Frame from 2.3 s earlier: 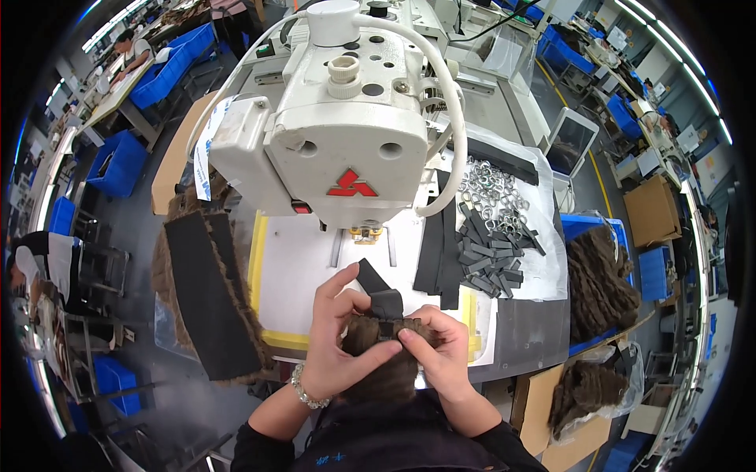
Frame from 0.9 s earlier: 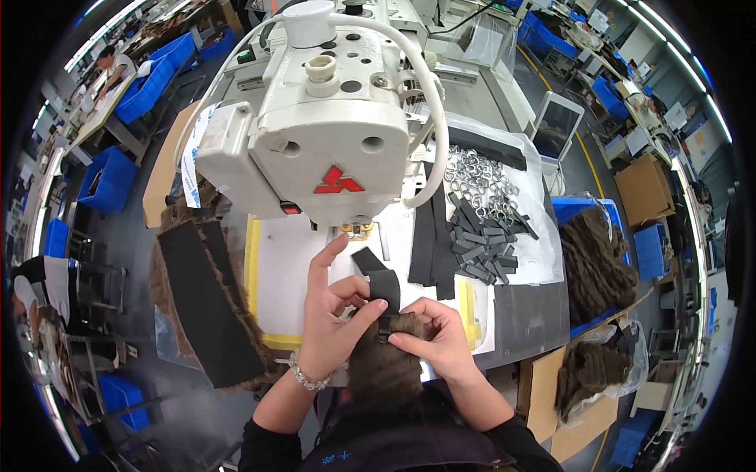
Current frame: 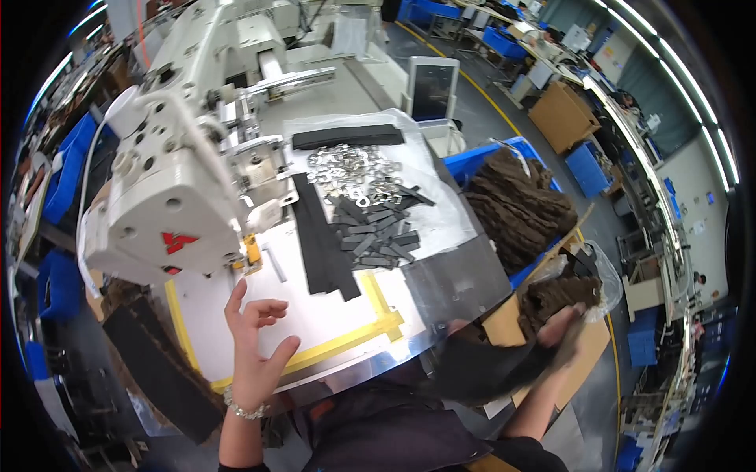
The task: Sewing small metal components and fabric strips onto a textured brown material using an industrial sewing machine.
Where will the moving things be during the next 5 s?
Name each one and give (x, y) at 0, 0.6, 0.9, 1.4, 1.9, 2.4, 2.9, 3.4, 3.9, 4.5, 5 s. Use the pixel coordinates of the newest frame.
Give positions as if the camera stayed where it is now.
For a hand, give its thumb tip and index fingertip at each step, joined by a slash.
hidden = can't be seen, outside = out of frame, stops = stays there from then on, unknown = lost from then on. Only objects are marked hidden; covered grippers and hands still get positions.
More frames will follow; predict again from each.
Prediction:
brown fur panel with black strap and ring: (490, 366) (557, 302) stops
long black fabric strip: hidden hidden hidden (298, 232) (268, 284) (249, 277) hidden hidden hidden (250, 269) (250, 269)
left hand: (292, 342)/(266, 296) (321, 343)/(326, 318) (351, 305)/(360, 290) (304, 273)/(303, 248) (282, 325)/(287, 315) (264, 301)/(263, 289) (284, 314)/(271, 276) (287, 317)/(274, 277) (287, 315)/(275, 277) (235, 369)/(232, 339) (159, 369)/(116, 335)
right hand: (574, 327)/(561, 315) (599, 281)/(617, 279) (540, 241)/(550, 223) (338, 273)/(325, 241) (291, 268)/(276, 261) (296, 254)/(286, 251) (301, 252)/(293, 249) (304, 247)/(297, 245) (336, 235)/(327, 232) (394, 220)/(390, 212) (378, 233)/(374, 225)

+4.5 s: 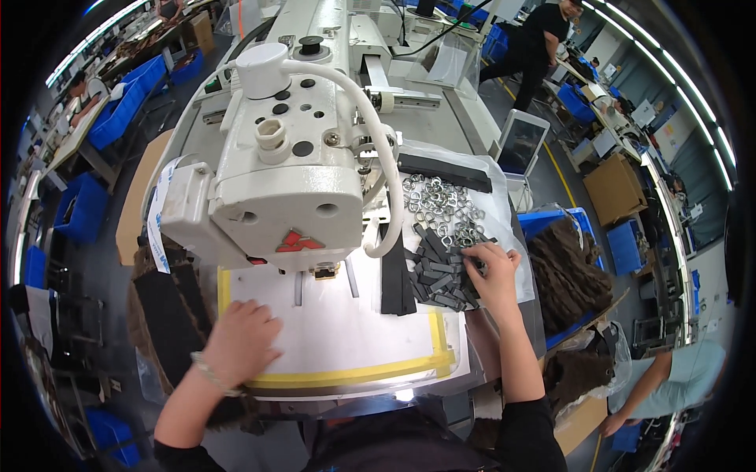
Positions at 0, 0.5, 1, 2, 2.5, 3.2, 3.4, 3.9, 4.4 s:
brown fur panel with black backing: (172, 328) (188, 344) (273, 399) (350, 367) (348, 367) (337, 357) stops
left hand: (272, 363)/(277, 333) (184, 338)/(146, 291) (285, 368)/(287, 348) (326, 343)/(330, 324) (334, 330)/(334, 316) (317, 304)/(320, 291) (317, 304)/(320, 290) (317, 302)/(320, 289) (311, 298)/(311, 289)
right hand: (469, 263)/(468, 255) (457, 273)/(456, 265) (370, 349)/(342, 338) (376, 332)/(366, 318) (367, 328)/(362, 321) (352, 304)/(353, 301) (355, 304)/(354, 301) (357, 305)/(353, 298) (363, 297)/(358, 290)

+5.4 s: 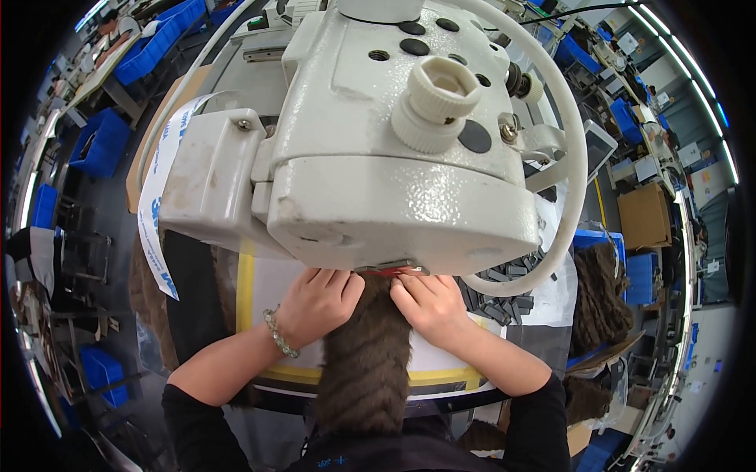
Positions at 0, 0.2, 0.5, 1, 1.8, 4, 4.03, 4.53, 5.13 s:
brown fur panel with black backing: (367, 354) (368, 354) (368, 354) (368, 349) (367, 353) (378, 366) stops
small black fabric tab: hidden hidden hidden hidden hidden hidden hidden (367, 312) (392, 317)
small metal ring: hidden hidden hidden hidden hidden (488, 220) (488, 220) (478, 228) (394, 309)
left hand: (346, 287)/(343, 287) (346, 286)/(345, 285) (345, 285)/(343, 285) (344, 280)/(350, 267) (335, 300)/(350, 280) (372, 359)/(384, 355) (372, 352)/(384, 347) (353, 320)/(360, 318) (378, 342)/(387, 337)
right hand: (404, 293)/(401, 283) (406, 294)/(404, 290) (408, 294)/(406, 291) (410, 293)/(408, 291) (404, 309)/(393, 287) (460, 253)/(467, 248) (480, 221)/(489, 215) (472, 227)/(471, 224) (394, 317)/(398, 306)

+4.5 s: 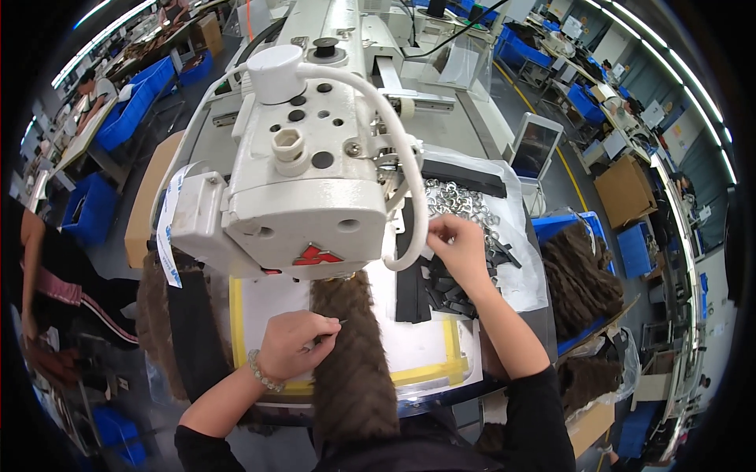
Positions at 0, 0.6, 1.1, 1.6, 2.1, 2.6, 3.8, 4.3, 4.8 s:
small black fabric tab: (341, 322) (361, 322) (353, 323) (347, 313) (352, 280) hidden hidden hidden hidden
small metal ring: (435, 236) (364, 316) (354, 316) (349, 327) (354, 286) (348, 287) stops
left hand: (332, 332)/(336, 328) (352, 345)/(357, 338) (341, 341)/(348, 333) (342, 336)/(338, 337) (332, 314)/(338, 300) (333, 306)/(333, 273) (329, 301)/(332, 285) (335, 297)/(331, 285) (334, 299)/(327, 289)
right hand: (429, 236)/(427, 233) (365, 322)/(367, 313) (363, 320)/(364, 315) (358, 328)/(347, 317) (359, 294)/(359, 285) (356, 294)/(359, 286) (355, 288)/(353, 280) (356, 298)/(353, 292) (359, 288)/(357, 279)

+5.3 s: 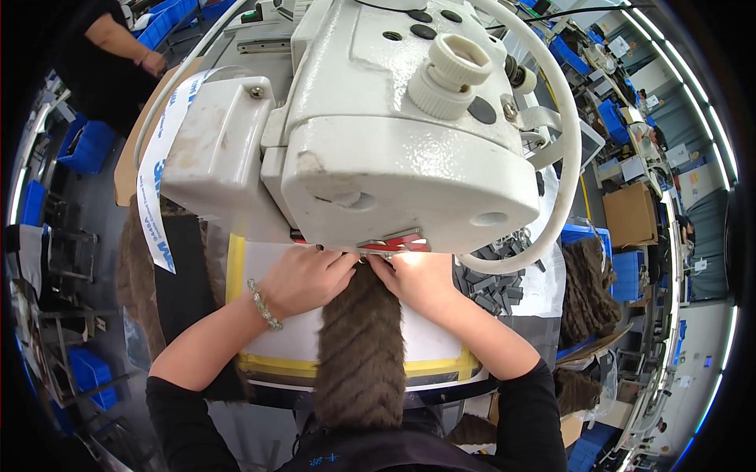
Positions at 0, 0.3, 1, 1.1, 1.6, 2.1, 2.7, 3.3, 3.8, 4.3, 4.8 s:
left hand: (350, 272)/(351, 262) (352, 266)/(343, 261) (348, 269)/(353, 250) (349, 268)/(354, 248) (351, 265)/(344, 265) (349, 269)/(351, 263) (348, 270)/(351, 264) (345, 271)/(360, 252) (346, 259)/(352, 246) (345, 275)/(352, 253) (333, 309)/(335, 256)
right hand: (373, 258)/(372, 245) (375, 259)/(372, 247) (371, 256)/(369, 241) (371, 257)/(369, 243) (371, 261)/(369, 241) (378, 261)/(373, 245) (384, 267)/(380, 257) (385, 267)/(386, 259) (382, 255)/(382, 241) (375, 268)/(377, 252) (399, 340)/(399, 294)

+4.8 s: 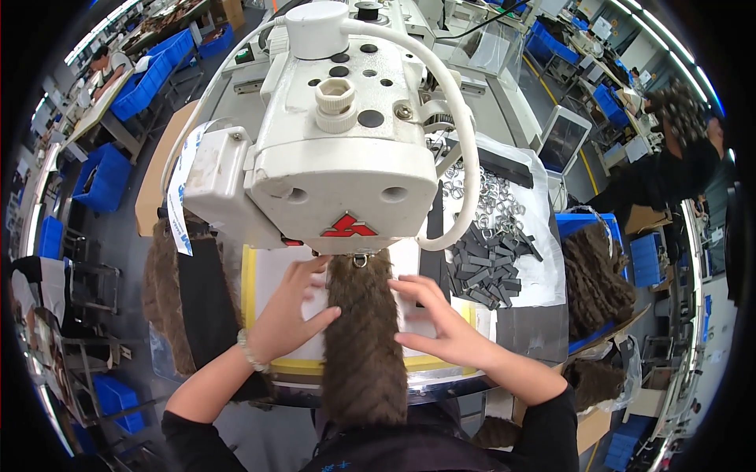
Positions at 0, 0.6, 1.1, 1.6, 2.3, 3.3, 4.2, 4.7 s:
brown fur panel with black backing: (363, 340) (382, 366) (413, 382) (588, 385) (593, 387) hidden hidden hidden
long black fabric strip: hidden (391, 274) (394, 295) hidden hidden hidden hidden hidden
small black fabric tab: (359, 253) (388, 325) (436, 358) hidden hidden hidden hidden hidden
small metal ring: (359, 261) (387, 340) (432, 367) hidden hidden hidden hidden hidden
left hand: (336, 311)/(333, 263) (374, 352)/(369, 306) (390, 369)/(395, 311) (417, 312)/(428, 285) (415, 306)/(416, 292) (425, 290)/(427, 284) (429, 282)/(436, 273) (404, 324)/(420, 313)
right hand: (397, 335)/(392, 291) (391, 367)/(384, 335) (431, 381)/(434, 353) (625, 387)/(627, 377) (553, 304)/(560, 288) (435, 287)/(433, 282) (454, 289)/(455, 259) (441, 242)/(433, 226)

